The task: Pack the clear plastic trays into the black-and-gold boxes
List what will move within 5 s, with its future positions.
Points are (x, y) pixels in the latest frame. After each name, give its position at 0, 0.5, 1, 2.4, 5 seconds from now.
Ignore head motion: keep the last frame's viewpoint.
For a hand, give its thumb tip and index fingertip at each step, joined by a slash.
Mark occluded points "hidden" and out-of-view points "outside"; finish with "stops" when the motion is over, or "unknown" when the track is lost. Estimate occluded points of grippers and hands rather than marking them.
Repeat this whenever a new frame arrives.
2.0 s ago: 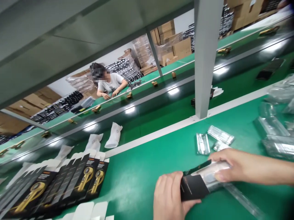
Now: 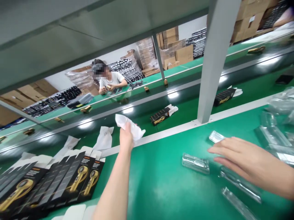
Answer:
clear plastic tray: (196, 163) (194, 160) (202, 203) (224, 190) hidden
clear plastic tray: (240, 184) hidden hidden hidden (204, 170)
white-wrapped handheld fan: (130, 128) (167, 185) outside (228, 212) hidden
white-wrapped handheld fan: (104, 139) (104, 139) (104, 139) (104, 139) (203, 191)
black-and-gold box: hidden outside outside outside (180, 125)
left hand: (129, 122)/(132, 123) (163, 169)/(162, 164) (179, 185)/(199, 175) outside/(156, 201) (202, 171)/(200, 158)
right hand: (218, 165)/(209, 157) (203, 162)/(207, 169) (217, 204)/(219, 202) (226, 186)/(210, 182) (218, 198)/(219, 201)

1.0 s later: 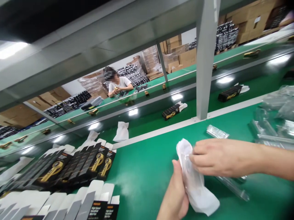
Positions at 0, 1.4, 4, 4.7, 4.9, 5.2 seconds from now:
clear plastic tray: (193, 171) (210, 162) hidden hidden hidden hidden
clear plastic tray: hidden hidden (199, 150) (194, 159) (193, 162) (191, 166)
white-wrapped handheld fan: (195, 178) (205, 165) hidden hidden hidden hidden
white-wrapped handheld fan: (121, 131) (121, 131) (194, 160) (187, 165) (185, 166) (182, 168)
black-and-gold box: (112, 210) (174, 183) (177, 115) stops
black-and-gold box: hidden outside outside outside outside (150, 193)
left hand: (176, 158)/(193, 154) (172, 196)/(159, 174) (194, 149)/(194, 142) (143, 199)/(129, 185) outside/(110, 214) (156, 201)/(143, 189)
right hand: (203, 169)/(206, 172) (210, 158)/(201, 159) (207, 171)/(209, 174) unknown

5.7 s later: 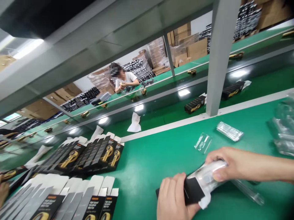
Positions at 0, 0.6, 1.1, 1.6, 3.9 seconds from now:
clear plastic tray: (210, 174) (183, 146) hidden hidden hidden
clear plastic tray: (203, 143) (203, 143) (201, 136) (199, 130) hidden
white-wrapped handheld fan: (209, 177) (186, 144) (178, 108) stops
black-and-gold box: (188, 189) (172, 149) (193, 102) stops
black-and-gold box: (108, 208) (108, 208) hidden hidden (118, 194)
left hand: (204, 206)/(183, 175) (181, 157)/(171, 146) (157, 107)/(153, 105) unknown
right hand: (214, 178)/(211, 174) (212, 149)/(199, 130) unknown

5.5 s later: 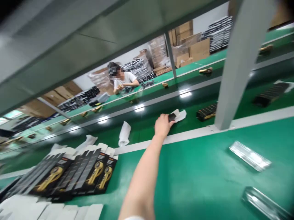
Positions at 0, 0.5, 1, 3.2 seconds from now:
clear plastic tray: (266, 207) (246, 200) (229, 195) (232, 171)
white-wrapped handheld fan: (180, 116) (186, 112) (186, 112) hidden
white-wrapped handheld fan: (124, 134) (127, 131) (135, 154) (232, 185)
left hand: (174, 121)/(169, 117) (131, 125)/(128, 125) (136, 138)/(141, 140) (176, 201)/(165, 175)

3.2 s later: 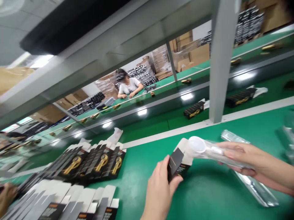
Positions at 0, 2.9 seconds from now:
white-wrapped handheld fan: (115, 136) (200, 189)
black-and-gold box: (177, 164) (170, 117)
left hand: (176, 175)/(168, 156) (189, 166)/(191, 164)

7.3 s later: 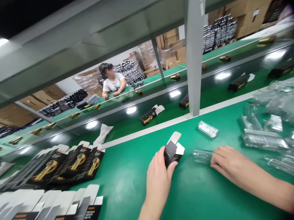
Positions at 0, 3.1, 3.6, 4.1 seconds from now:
clear plastic tray: (204, 156) (206, 161) (209, 147) (209, 161)
white-wrapped handheld fan: (103, 134) (195, 152) (200, 144) (208, 158)
black-and-gold box: (171, 153) (151, 153) (163, 148) (187, 168)
left hand: (172, 162)/(165, 149) (195, 161)/(185, 147) (163, 158)/(157, 148) (191, 185)/(178, 161)
right hand: (213, 164)/(217, 169) (205, 160)/(195, 146) (203, 142)/(197, 140) (211, 163)/(201, 159)

